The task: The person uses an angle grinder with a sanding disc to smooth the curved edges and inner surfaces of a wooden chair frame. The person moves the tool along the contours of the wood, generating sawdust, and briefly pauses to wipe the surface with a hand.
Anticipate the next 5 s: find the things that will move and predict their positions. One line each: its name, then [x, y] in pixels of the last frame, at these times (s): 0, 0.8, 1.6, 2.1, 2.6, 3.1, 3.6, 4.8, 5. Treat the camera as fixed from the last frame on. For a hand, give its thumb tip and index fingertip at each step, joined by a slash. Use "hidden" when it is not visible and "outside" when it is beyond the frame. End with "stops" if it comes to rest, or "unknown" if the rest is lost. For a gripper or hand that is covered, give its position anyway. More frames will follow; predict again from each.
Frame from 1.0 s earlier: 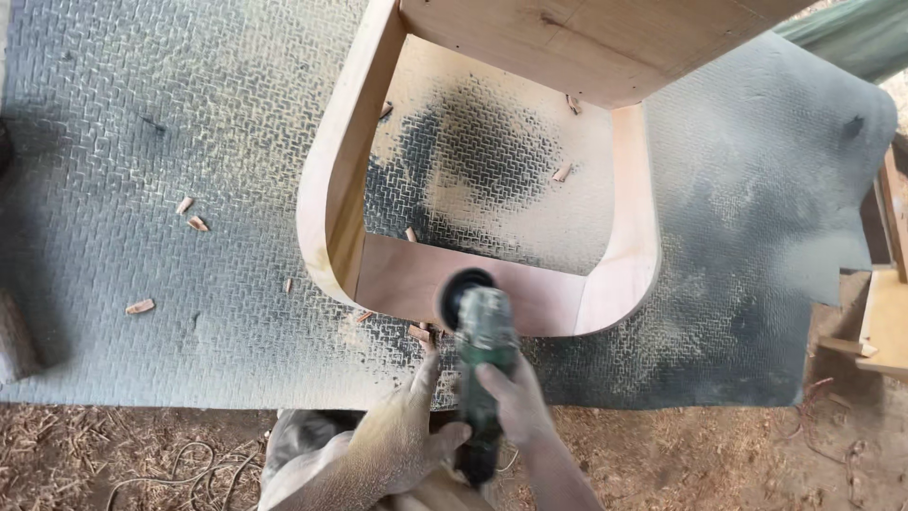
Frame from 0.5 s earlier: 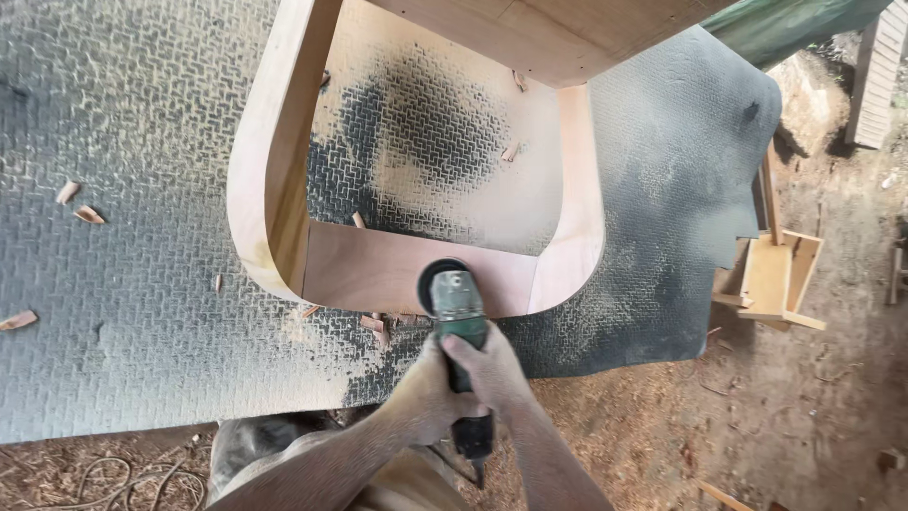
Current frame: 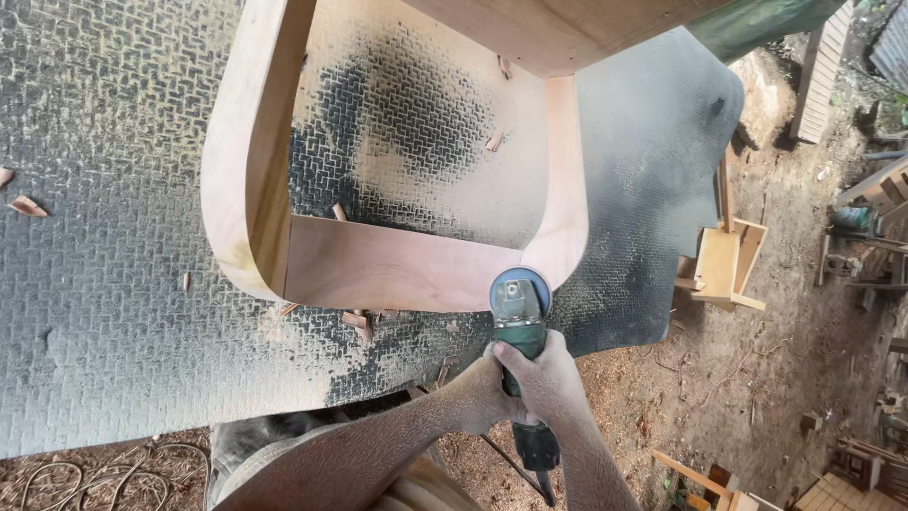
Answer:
green angle grinder with sanding disc: [524, 355] [582, 395] [601, 420] [553, 394] [514, 393] [549, 315] [453, 331] [524, 318] [480, 324]
left hand: [545, 421]/[539, 354] [370, 320]/[376, 253] [566, 350]/[547, 272] [456, 336]/[448, 271] [403, 394]/[379, 321] [565, 394]/[540, 304] [466, 408]/[432, 312] [545, 396]/[538, 342] [502, 397]/[475, 331]
right hand: [500, 346]/[528, 341] [583, 389]/[575, 377] [610, 409]/[593, 400] [557, 391]/[550, 377] [502, 399]/[506, 388] [533, 310]/[560, 307] [444, 334]/[457, 319] [508, 323]/[525, 319] [468, 331]/[479, 315]

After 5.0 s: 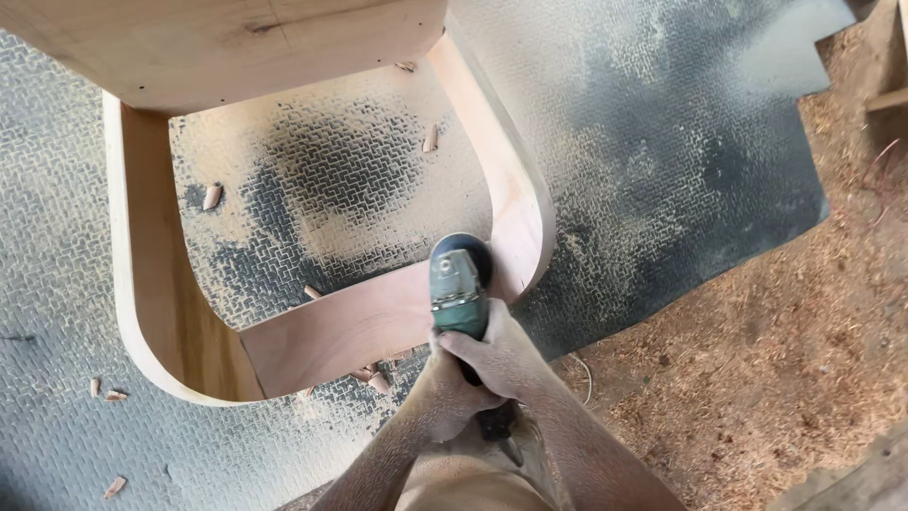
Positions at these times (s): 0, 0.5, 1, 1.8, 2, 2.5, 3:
green angle grinder with sanding disc: [464, 326] [382, 351] [492, 317] [428, 368] [392, 382] [505, 316] [444, 384]
left hand: [506, 393]/[468, 332] [430, 399]/[366, 340] [538, 400]/[505, 313] [469, 433]/[395, 351] [446, 440]/[363, 367] [548, 397]/[516, 316] [485, 453]/[429, 385]
right hand: [447, 341]/[472, 312] [371, 364]/[365, 340] [472, 336]/[503, 315] [415, 381]/[414, 355] [382, 399]/[368, 378] [481, 331]/[523, 310] [430, 400]/[436, 363]

